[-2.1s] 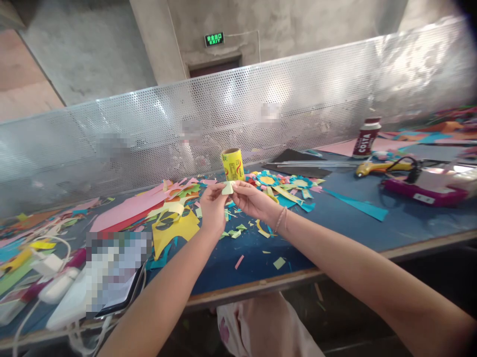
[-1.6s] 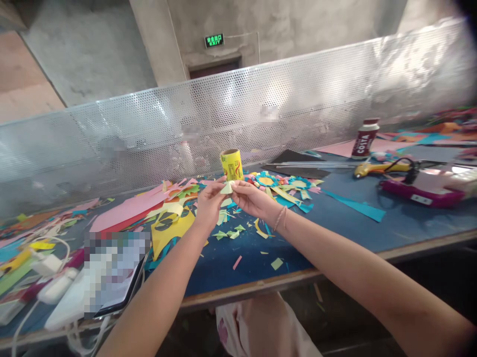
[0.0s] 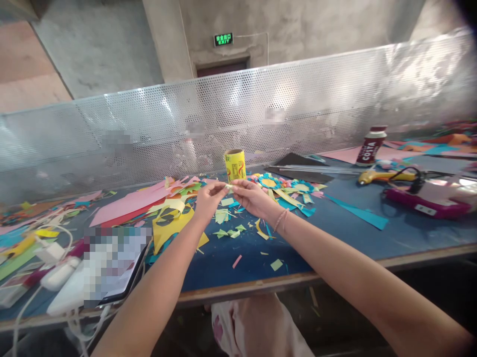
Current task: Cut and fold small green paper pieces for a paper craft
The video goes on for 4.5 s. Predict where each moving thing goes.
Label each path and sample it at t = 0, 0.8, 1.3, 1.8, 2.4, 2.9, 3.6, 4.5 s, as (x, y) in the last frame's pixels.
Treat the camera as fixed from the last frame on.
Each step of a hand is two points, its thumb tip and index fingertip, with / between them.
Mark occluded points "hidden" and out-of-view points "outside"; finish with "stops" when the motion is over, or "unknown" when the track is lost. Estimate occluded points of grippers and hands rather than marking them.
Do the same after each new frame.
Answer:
left hand: (230, 188)/(230, 186) (229, 189)/(228, 188) (228, 191)/(228, 193) (229, 190)/(228, 195) (230, 191)/(229, 195) (227, 192)/(224, 197) (227, 191)/(226, 196) (226, 190)/(226, 191)
right hand: (233, 189)/(233, 183) (229, 190)/(230, 193) (231, 193)/(230, 198) (232, 194)/(230, 197) (228, 195)/(231, 197) (227, 197)/(231, 202) (231, 195)/(230, 198) (233, 192)/(226, 190)

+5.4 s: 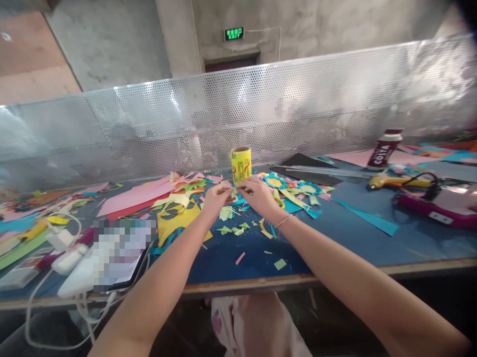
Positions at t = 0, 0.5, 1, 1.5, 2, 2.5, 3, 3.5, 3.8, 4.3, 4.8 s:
right hand: (240, 189)/(234, 190) (239, 190)/(231, 190) (239, 195)/(230, 196) (239, 187)/(239, 184) (234, 189)/(240, 198) (236, 196)/(234, 185) (236, 191)/(236, 191) (241, 186)/(241, 189) (241, 187)/(239, 190) (241, 185)/(242, 189) (242, 184)/(243, 187)

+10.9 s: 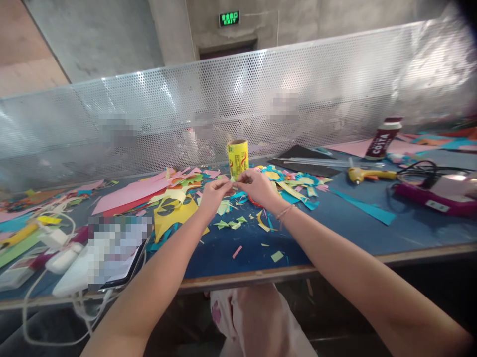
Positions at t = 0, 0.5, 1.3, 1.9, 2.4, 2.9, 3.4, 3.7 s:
small light green paper piece: (233, 180) (230, 180) (231, 180) (231, 182) (232, 181) (237, 179) (233, 203) (235, 205)
left hand: (235, 183)/(235, 185) (231, 178)/(232, 180) (230, 179)/(232, 183) (232, 182)/(232, 188) (225, 177)/(227, 179) (215, 188)/(216, 187) (228, 201)/(227, 200) (221, 201)/(223, 201)
right hand: (232, 183)/(240, 185) (232, 183)/(236, 184) (232, 186)/(233, 187) (230, 183)/(235, 191) (230, 186)/(235, 189) (234, 182)/(237, 185) (229, 200)/(233, 200) (232, 206)/(233, 207)

